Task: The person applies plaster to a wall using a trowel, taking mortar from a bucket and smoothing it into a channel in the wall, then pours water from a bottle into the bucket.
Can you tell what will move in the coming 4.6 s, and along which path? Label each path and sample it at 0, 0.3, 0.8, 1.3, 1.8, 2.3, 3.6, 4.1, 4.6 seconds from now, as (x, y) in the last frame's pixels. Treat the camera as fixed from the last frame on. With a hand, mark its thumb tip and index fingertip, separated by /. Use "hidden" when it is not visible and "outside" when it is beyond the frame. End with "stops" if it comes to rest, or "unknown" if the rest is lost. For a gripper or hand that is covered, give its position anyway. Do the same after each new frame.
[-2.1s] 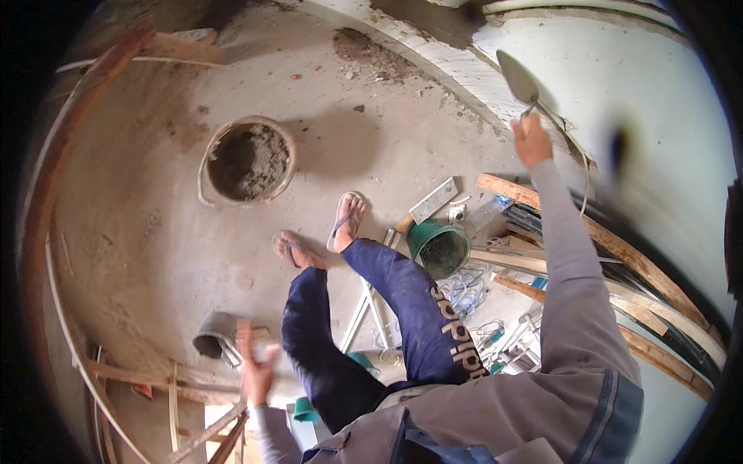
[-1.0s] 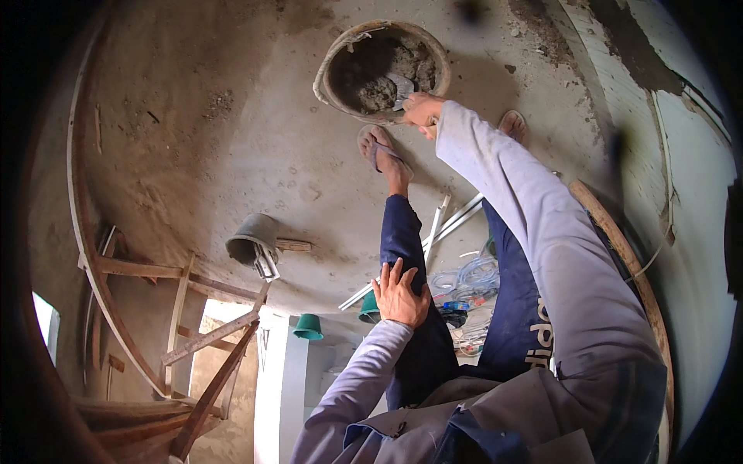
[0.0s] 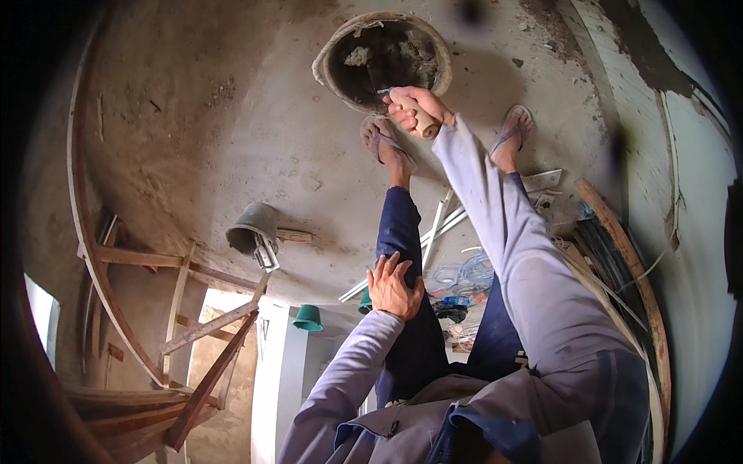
pointed steel trowel with wooden handle: (380, 84) (385, 90) (394, 82) (394, 67) (429, 74) (386, 87) (717, 206) (680, 125) (712, 141)
left hand: (419, 281)/(409, 263) (417, 282)/(407, 264) (415, 283)/(406, 264) (416, 282)/(408, 263) (414, 283)/(406, 265) (410, 285)/(402, 267) (457, 262)/(441, 245) (455, 273)/(440, 252) (456, 272)/(442, 253)
right hand: (398, 89)/(388, 100) (394, 113)/(403, 117) (401, 97)/(415, 106) (434, 104)/(430, 103) (458, 101)/(458, 87) (392, 119)/(400, 108) (712, 264)/(710, 254) (671, 165)/(680, 158) (700, 184)/(700, 174)

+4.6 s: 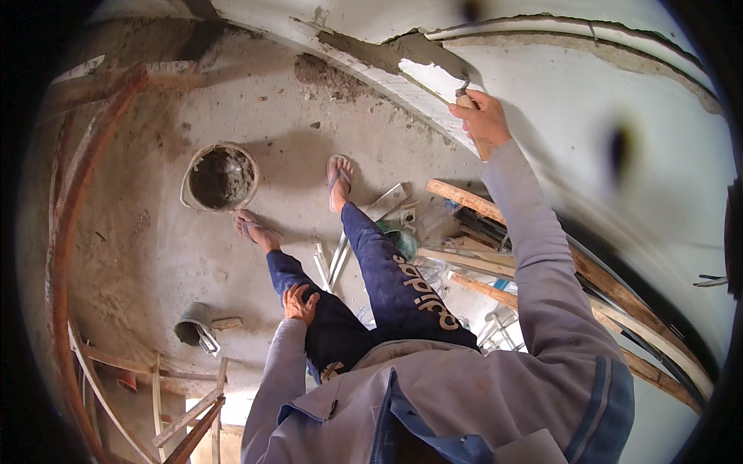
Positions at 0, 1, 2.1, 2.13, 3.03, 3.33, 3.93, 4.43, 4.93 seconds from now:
pointed steel trowel with wooden handle: (447, 65) (505, 97) (306, 150) (293, 157) (233, 181) (241, 169) (235, 181) (239, 184) (225, 199)
left hand: (317, 296)/(306, 287) (302, 292)/(292, 286) (301, 299)/(294, 293) (301, 301)/(294, 295) unknown
right hand: (452, 109)/(458, 100) (487, 148)/(494, 135) (329, 171)/(337, 163) (316, 176)/(322, 167) (251, 187)/(250, 177) (259, 181)/(258, 172) (247, 197)/(249, 185) (254, 195)/(254, 188) (236, 201)/(238, 210)

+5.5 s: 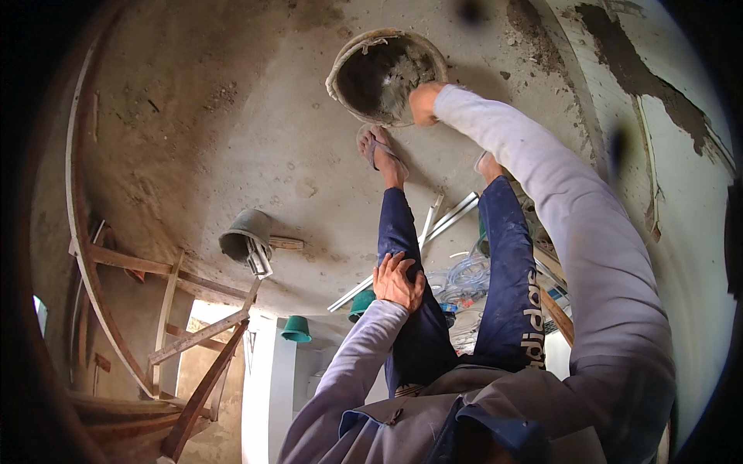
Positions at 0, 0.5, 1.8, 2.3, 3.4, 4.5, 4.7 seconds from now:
pointed steel trowel with wooden handle: (402, 93) (425, 74) (552, 200) hidden (706, 172) (702, 192) (702, 156)
left hand: (419, 276)/(411, 262) (420, 276)/(412, 263) (420, 258)/(412, 244) (434, 253)/(421, 242) (450, 293)/(440, 272) (429, 306)/(417, 281) (432, 336)/(417, 309)
right hand: (427, 117)/(424, 109) (451, 98)/(451, 91) (582, 243)/(579, 225) unknown

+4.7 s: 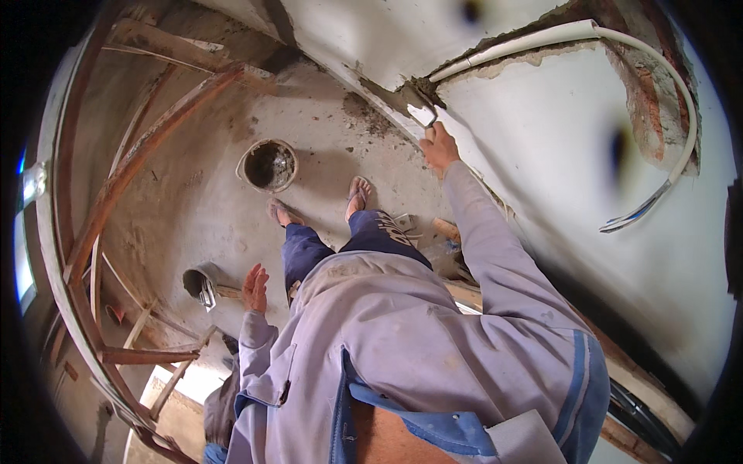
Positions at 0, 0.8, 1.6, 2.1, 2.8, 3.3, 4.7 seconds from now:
pointed steel trowel with wooden handle: (427, 107) (465, 117) (451, 113) (443, 122) (431, 110) (468, 109) (426, 121)
left hand: (261, 274)/(259, 266) (281, 286)/(279, 280) (279, 260)/(279, 253) (281, 279)/(281, 274) (283, 286)/(281, 281) (281, 259)/(280, 255) (280, 281)/(279, 276)
right hand: (424, 141)/(432, 136) (448, 160)/(459, 144) (443, 142)/(450, 134) (440, 155)/(447, 142) (429, 143)/(439, 130) (462, 150)/(465, 139) (429, 157)/(437, 141)

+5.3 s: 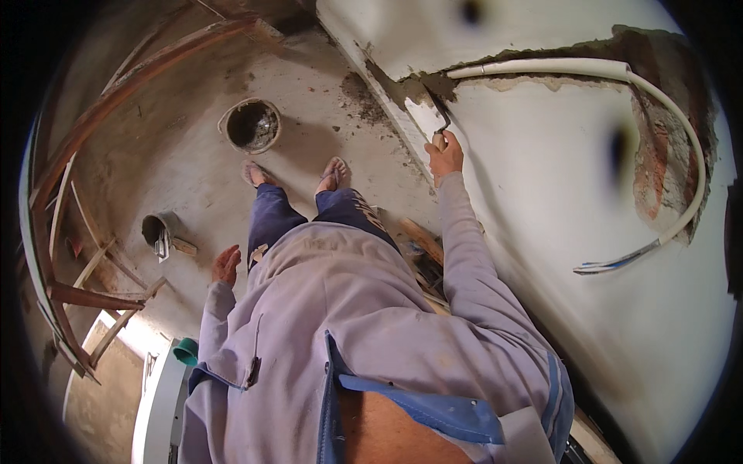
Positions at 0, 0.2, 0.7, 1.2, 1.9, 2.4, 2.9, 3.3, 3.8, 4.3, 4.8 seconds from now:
pointed steel trowel with wooden handle: (441, 114) (447, 109) (433, 112) (440, 125) (281, 150) (266, 128) (251, 142) (258, 146) (392, 101) (401, 111) (422, 102)
left hand: (234, 254)/(234, 249) (239, 241)/(240, 234) (238, 244)/(237, 239) (239, 233)/(240, 226) (253, 260)/(245, 243) (249, 255)/(246, 247) (251, 257)/(248, 250) (251, 256)/(247, 248) (256, 246)/(251, 239) (259, 244)/(254, 238) (263, 239)/(255, 236)
right hand: (423, 147)/(438, 134) (436, 146)/(448, 133) (424, 140)/(437, 130) (437, 155)/(447, 146) (297, 169)/(302, 161) (272, 137)/(275, 135) (263, 149)/(264, 145) (280, 160)/(282, 156) (395, 127)/(396, 125) (390, 137)/(403, 135) (408, 129)/(415, 132)

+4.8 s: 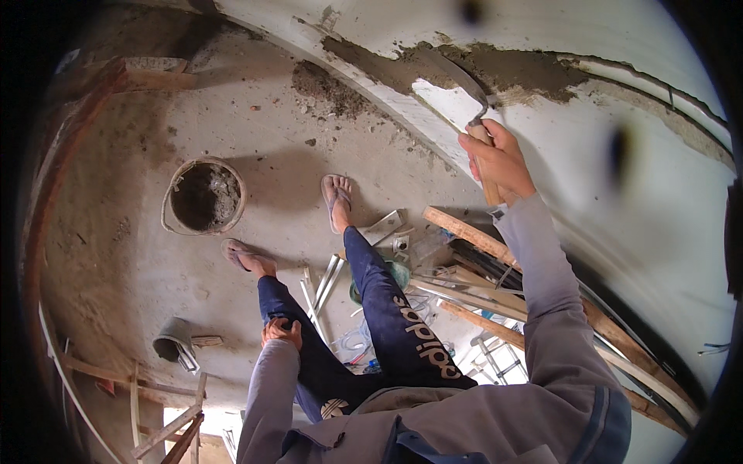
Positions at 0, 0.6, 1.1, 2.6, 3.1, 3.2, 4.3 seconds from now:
pointed steel trowel with wooden handle: (467, 87) (438, 136) (486, 101) (422, 91) (471, 80) (486, 83) (403, 104)
left hand: (296, 324)/(285, 323) (303, 322)/(292, 322) (301, 324)/(289, 323) (296, 333)/(287, 333) (290, 324)/(283, 326) (290, 323)/(282, 325) (320, 354)/(307, 344)
right hand: (461, 139)/(468, 139) (441, 166)/(451, 158) (456, 152)/(466, 151) (420, 118)/(429, 121) (467, 125)/(479, 120) (480, 128)/(491, 121) (414, 138)/(427, 122)

